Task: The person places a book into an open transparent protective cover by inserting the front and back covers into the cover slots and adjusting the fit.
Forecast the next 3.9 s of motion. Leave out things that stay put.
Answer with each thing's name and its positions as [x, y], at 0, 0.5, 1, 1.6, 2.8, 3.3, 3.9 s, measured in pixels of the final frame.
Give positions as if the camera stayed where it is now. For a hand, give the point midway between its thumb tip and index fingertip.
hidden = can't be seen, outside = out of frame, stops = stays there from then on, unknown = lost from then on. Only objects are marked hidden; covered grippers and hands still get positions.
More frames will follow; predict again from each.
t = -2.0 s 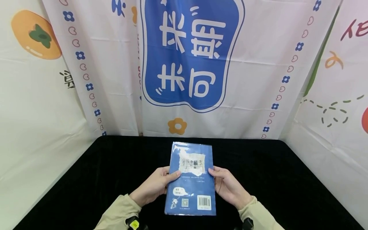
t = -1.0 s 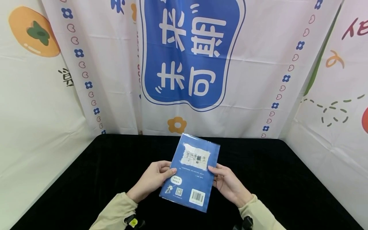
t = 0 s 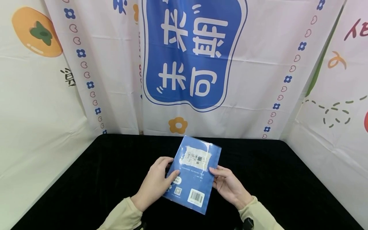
blue book in transparent protective cover: [192, 174] [193, 176] [190, 172] [191, 170] [190, 165] [191, 163] [197, 161]
left hand: [172, 165] [174, 169] [183, 177] [189, 185] [183, 182] [180, 175] [182, 168]

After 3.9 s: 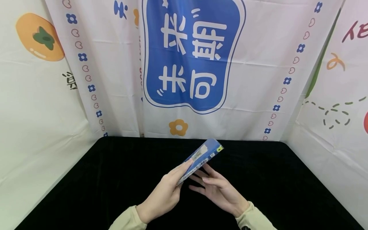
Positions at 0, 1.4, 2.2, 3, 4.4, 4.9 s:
right hand: [195, 167] [196, 168] [199, 168] [197, 170] [202, 166] [204, 167]

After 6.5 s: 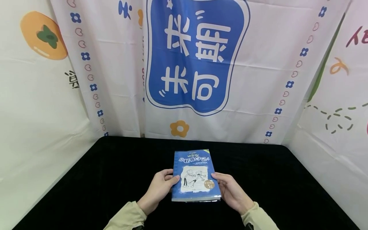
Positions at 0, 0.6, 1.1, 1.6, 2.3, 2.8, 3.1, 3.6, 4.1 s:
left hand: [172, 173] [173, 178] [173, 181] [174, 180] [176, 179] [175, 175] stops
right hand: [203, 174] [205, 174] [206, 173] [208, 173] [209, 177] [209, 177] [209, 178] [210, 180] [213, 183]

